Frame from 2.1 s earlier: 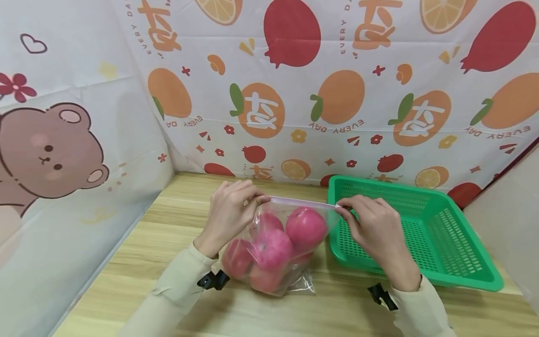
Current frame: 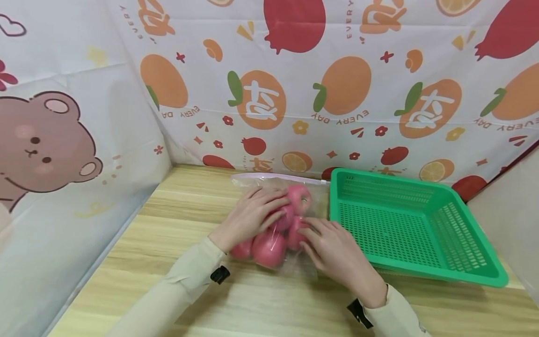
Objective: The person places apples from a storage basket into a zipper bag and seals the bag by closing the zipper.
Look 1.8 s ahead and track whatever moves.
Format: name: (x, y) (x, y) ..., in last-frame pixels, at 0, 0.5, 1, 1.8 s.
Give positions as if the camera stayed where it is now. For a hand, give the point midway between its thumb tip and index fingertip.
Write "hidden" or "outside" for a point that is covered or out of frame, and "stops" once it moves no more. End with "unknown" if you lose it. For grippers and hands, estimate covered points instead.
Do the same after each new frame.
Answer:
right hand: (285, 240) (282, 250) (284, 254) (292, 264)

